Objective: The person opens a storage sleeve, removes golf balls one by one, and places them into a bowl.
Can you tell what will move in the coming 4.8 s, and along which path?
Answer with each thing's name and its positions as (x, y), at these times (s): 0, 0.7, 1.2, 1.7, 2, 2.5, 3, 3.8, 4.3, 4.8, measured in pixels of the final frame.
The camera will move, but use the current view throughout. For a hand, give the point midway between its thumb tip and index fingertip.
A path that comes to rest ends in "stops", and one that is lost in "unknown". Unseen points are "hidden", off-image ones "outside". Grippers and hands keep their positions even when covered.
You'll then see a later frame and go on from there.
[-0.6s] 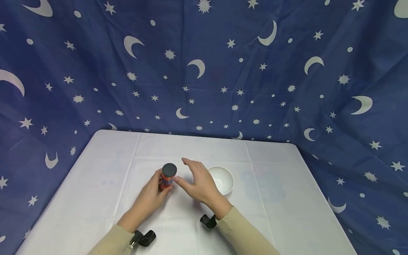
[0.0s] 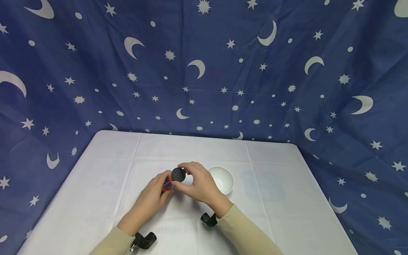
clear plastic tube: (171, 182) (169, 181) (168, 182) (166, 182) stops
black round cap: (178, 174) (183, 176) (184, 180) (183, 181) (183, 180) (181, 178) (183, 179) (180, 178) (181, 181) (182, 182)
left hand: (171, 182) (171, 181) (169, 181) (167, 182) (167, 182) (165, 180) stops
right hand: (176, 175) (180, 178) (183, 180) (183, 182) (183, 182) (180, 178) (181, 178) (178, 179) (179, 183) (181, 184)

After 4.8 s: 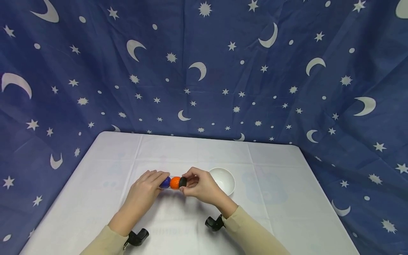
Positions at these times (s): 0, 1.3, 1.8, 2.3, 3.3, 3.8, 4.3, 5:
clear plastic tube: (165, 183) (153, 176) (152, 177) (154, 178) (159, 181) (166, 184) stops
black round cap: (183, 183) (175, 197) (173, 206) stops
orange golf ball: (175, 183) (160, 174) (159, 175) (162, 177) (168, 179) (177, 183) stops
blue golf ball: (165, 183) (149, 177) (148, 178) (151, 179) (157, 181) (164, 184) stops
left hand: (165, 182) (151, 177) (151, 178) unknown
right hand: (182, 185) (176, 199) (172, 206) (174, 205) (188, 181) (188, 181) (185, 185) (185, 186)

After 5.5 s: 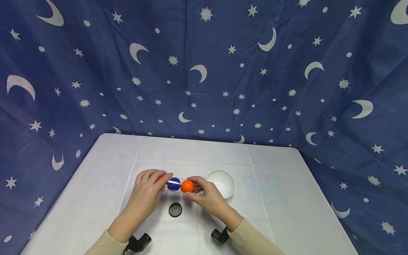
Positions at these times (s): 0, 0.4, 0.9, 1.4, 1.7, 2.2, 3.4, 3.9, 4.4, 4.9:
orange golf ball: (187, 186) (187, 186) (194, 182) (207, 177) (212, 177) (212, 178) (215, 185) stops
blue golf ball: (174, 184) (173, 184) (166, 182) (165, 183) (164, 183) (163, 184) (167, 184) (169, 186) (172, 187) (172, 188)
right hand: (185, 188) (186, 187) (193, 183) (204, 178) (209, 177) (209, 179) (203, 183) (195, 189) (192, 191) (191, 191)

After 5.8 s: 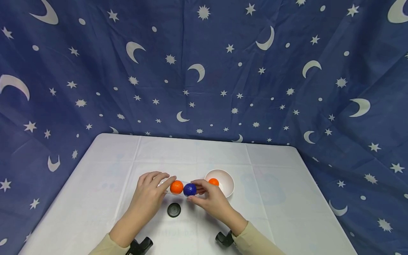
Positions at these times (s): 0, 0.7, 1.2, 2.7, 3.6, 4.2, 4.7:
blue golf ball: (190, 190) (193, 188) (201, 183) (218, 175) (214, 182) stops
orange golf ball: (177, 187) (178, 186) (172, 185) (156, 183) (157, 183) (158, 183) (161, 184)
right hand: (189, 191) (191, 189) (199, 184) (216, 176) (211, 177) (200, 185) (194, 188)

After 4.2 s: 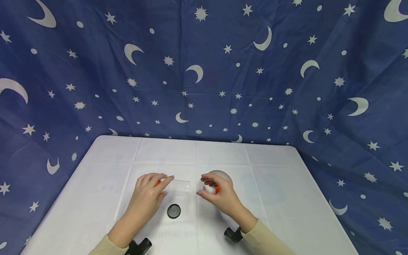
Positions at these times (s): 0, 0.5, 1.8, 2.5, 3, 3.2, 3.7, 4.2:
orange golf ball: (157, 184) (160, 185) (165, 187) (188, 191) (191, 190) (196, 187) (210, 182) (213, 184)
right hand: (199, 185) (193, 189) (189, 192) (188, 193) (191, 191) (196, 188) (209, 183) (213, 186)

